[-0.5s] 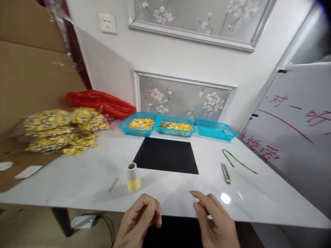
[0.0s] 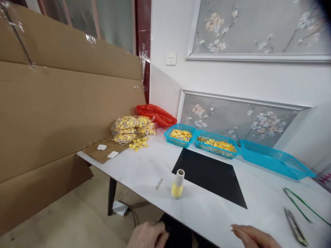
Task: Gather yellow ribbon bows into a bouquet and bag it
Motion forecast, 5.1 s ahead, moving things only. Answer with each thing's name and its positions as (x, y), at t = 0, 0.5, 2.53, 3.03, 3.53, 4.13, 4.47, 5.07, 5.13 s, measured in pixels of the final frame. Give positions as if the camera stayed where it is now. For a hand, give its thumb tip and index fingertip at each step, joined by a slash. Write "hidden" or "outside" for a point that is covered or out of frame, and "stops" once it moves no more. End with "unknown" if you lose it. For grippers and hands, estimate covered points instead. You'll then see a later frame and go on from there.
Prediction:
yellow thread spool: (178, 185) (178, 185) hidden (152, 164) (212, 183) (230, 210) (235, 213) (227, 212) (225, 209)

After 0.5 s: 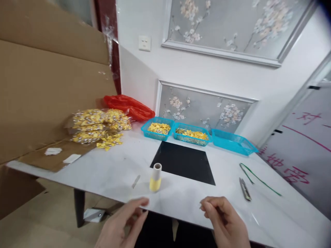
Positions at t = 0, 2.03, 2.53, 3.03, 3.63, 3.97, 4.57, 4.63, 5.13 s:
yellow thread spool: (156, 178) hidden (123, 168) (187, 176) (203, 197) (207, 200) (201, 201) (199, 198) (197, 197)
right hand: (207, 203)/(206, 210) (81, 154)/(75, 149) unknown

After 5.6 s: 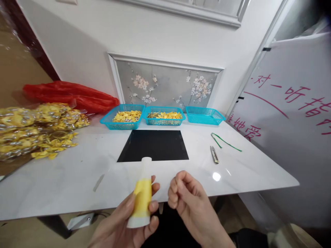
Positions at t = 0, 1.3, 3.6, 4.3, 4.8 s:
yellow thread spool: (142, 194) (71, 183) (201, 213) (87, 186) (119, 203)
left hand: (139, 198)/(147, 181) (70, 171)/(89, 161) (205, 193)/(224, 185) (106, 170)/(103, 166) (139, 178)/(143, 177)
right hand: (180, 178)/(181, 185) (260, 160)/(261, 151) unknown

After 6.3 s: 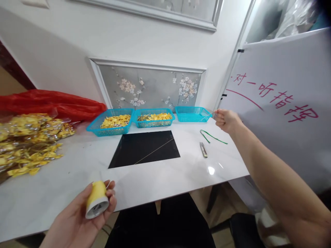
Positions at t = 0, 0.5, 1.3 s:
yellow thread spool: (120, 201) (113, 196) (122, 205)
metal thread snips: (203, 149) (203, 149) (196, 143)
right hand: (216, 109)/(216, 113) (231, 127)/(231, 125) (198, 144)/(200, 147)

